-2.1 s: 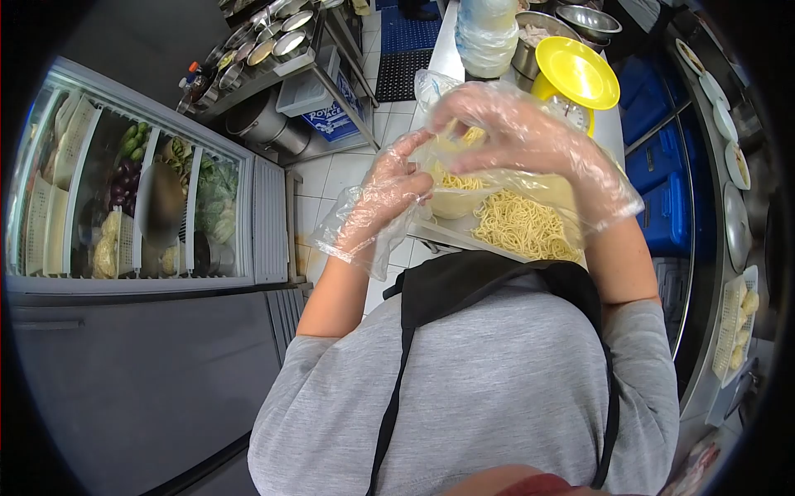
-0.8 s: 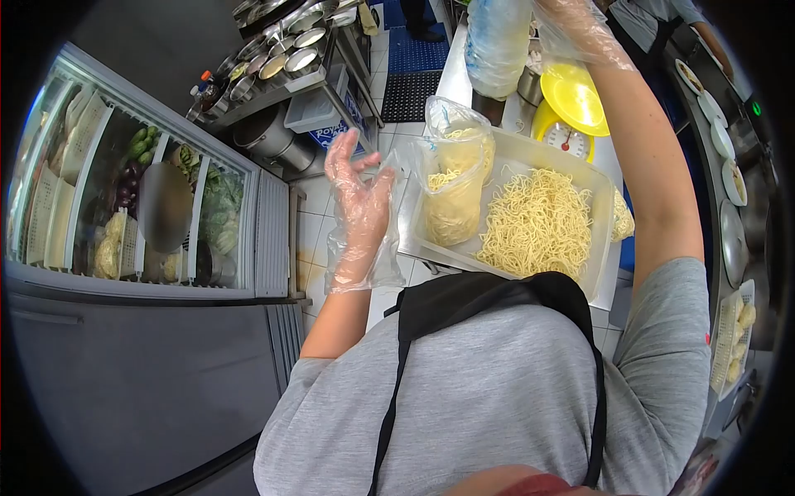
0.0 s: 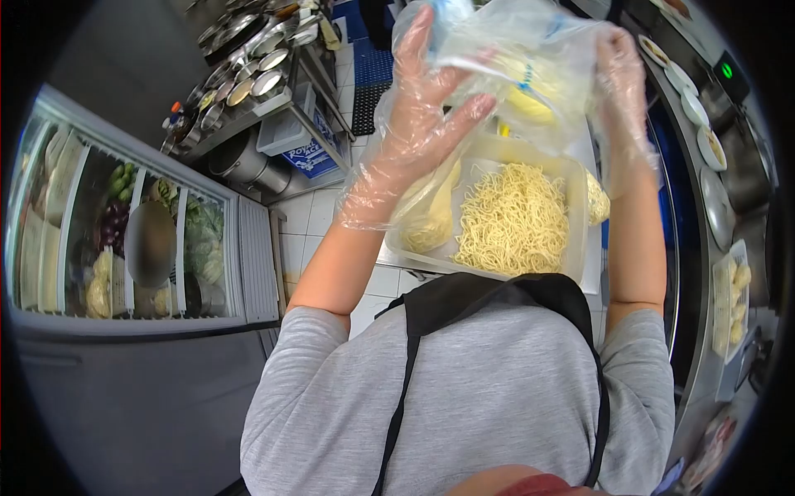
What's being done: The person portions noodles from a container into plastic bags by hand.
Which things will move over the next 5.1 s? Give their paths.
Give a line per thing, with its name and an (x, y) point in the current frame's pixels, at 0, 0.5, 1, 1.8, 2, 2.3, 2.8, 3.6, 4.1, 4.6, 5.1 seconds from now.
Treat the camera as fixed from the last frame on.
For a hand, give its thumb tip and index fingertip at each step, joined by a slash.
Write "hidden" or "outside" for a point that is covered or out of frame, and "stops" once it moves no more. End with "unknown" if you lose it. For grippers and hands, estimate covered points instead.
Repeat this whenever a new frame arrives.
clear plastic portion bag: (522, 68) (547, 155) (511, 154) (523, 209) (520, 222) (505, 202) (511, 181) (530, 192) (524, 196) (532, 203) (539, 192)
handful of yellow noodles: hidden hidden (521, 200) (581, 172) (549, 181) (510, 197) (516, 182) (534, 183) (522, 202) (534, 205) (551, 189)
left hand: (485, 38)/outside (523, 134)/(522, 124) (478, 155)/(490, 128) (506, 189)/(514, 160) (526, 226)/(531, 197) (515, 218)/(525, 190) (519, 223)/(553, 198) (522, 187)/(515, 143) (524, 223)/(527, 167) (528, 224)/(531, 161) (533, 176)/(549, 156)
right hand: (591, 31)/(584, 29) (618, 122)/(625, 111) (534, 204)/(539, 176) (581, 193)/(601, 155) (546, 198)/(566, 164) (515, 232)/(506, 201) (511, 203)/(518, 183) (521, 213)/(542, 165) (527, 208)/(520, 192) (532, 227)/(546, 183) (545, 232)/(548, 200)

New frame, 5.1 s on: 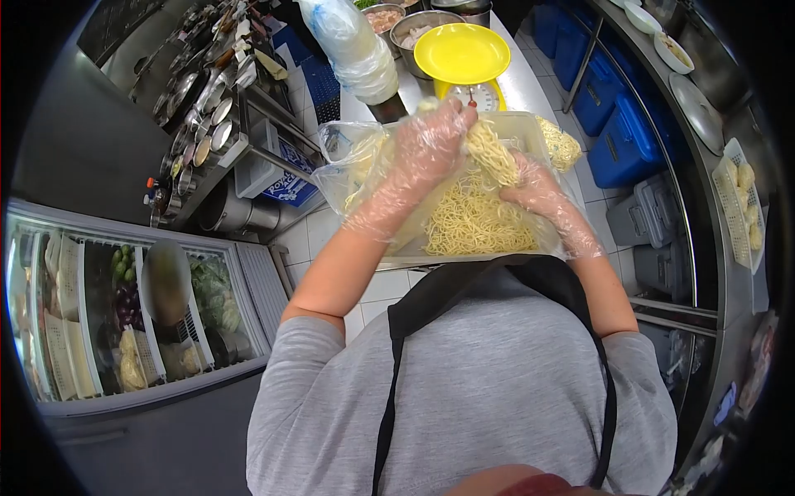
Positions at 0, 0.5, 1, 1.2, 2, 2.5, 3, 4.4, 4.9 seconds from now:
clear plastic portion bag: (478, 159) (431, 106) (468, 135) (482, 149) (484, 173) (477, 171) (469, 169) stops
handful of yellow noodles: (488, 151) (440, 64) (461, 106) (484, 136) (485, 171) (471, 182) (468, 166) (455, 163) (459, 164)
left hand: (462, 145)/(469, 120) (405, 48)/(411, 7) (431, 89)/(432, 46) (461, 140)/(458, 105) (442, 193)/(439, 160) (472, 205)/(471, 141) (458, 192)/(435, 134) (455, 177)/(443, 144) (446, 173)/(444, 153)
right hand: (502, 196)/(496, 162) (479, 195)/(486, 132) (482, 194)/(486, 145) (482, 181)/(493, 135) (514, 161)/(509, 149) (476, 182)/(469, 166) (478, 194)/(474, 161) (468, 152)/(471, 138) outside

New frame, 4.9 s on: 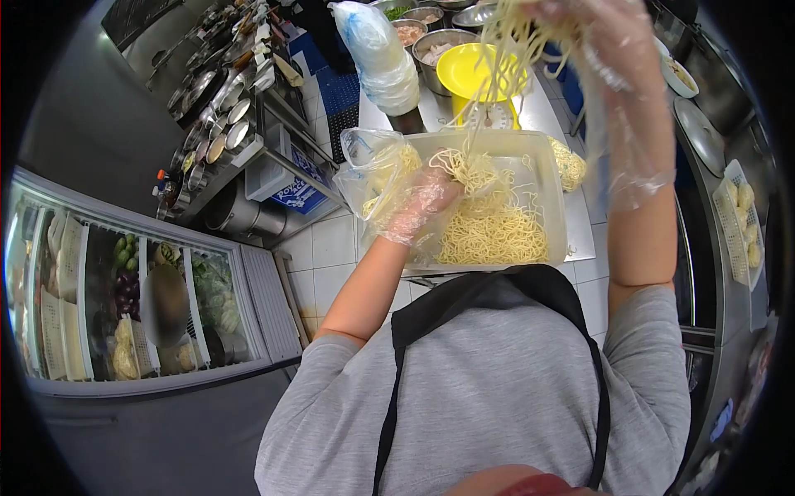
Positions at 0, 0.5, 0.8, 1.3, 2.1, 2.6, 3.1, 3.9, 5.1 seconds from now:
clear plastic portion bag: (478, 184) (477, 177) (477, 179) (490, 175) (482, 189) (477, 182) (489, 177) (495, 50) (487, 55)
handful of yellow noodles: (475, 177) (475, 174) (477, 176) (482, 178) (482, 189) (475, 189) (486, 186) (494, 55) (486, 67)
left hand: (461, 185)/(460, 166) (461, 176)/(455, 143) (475, 176)/(476, 142) (457, 190)/(460, 138) (472, 192)/(479, 177) (459, 167)/(466, 130) (442, 179)/(465, 146) outside (470, 24)/(466, 15)
right hand: outside (563, 63)/(548, 41) (480, 199)/(473, 127) (507, 125)/(506, 118) (474, 15)/(484, 11) (519, 191)/(520, 176) (523, 125)/(518, 124) (497, 242)/(509, 203) (476, 204)/(474, 188)

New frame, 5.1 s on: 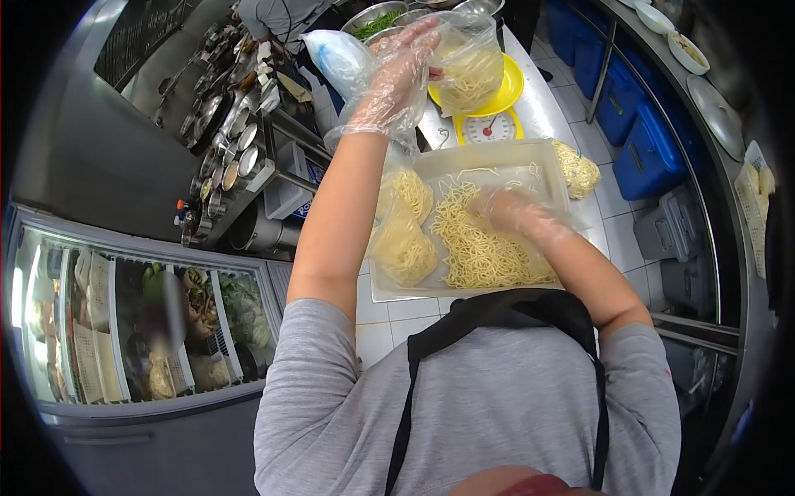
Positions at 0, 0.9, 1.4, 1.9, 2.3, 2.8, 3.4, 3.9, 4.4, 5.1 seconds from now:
clear plastic portion bag: (468, 68) (463, 68) (461, 69) (459, 70) (461, 73) (461, 69) (484, 71) (473, 63) (486, 63) (498, 68)
handful of yellow noodles: (468, 82) hidden hidden (461, 83) (463, 84) (465, 80) (488, 78) (477, 71) (492, 74) (499, 78)
small clump of yellow noodles: (478, 211) (438, 110) hidden hidden hidden hidden hidden hidden hidden hidden
left hand: (441, 38)/(439, 25) (432, 60)/(434, 31) unknown
right hand: (480, 224)/(477, 206) (460, 112)/(458, 82) unknown

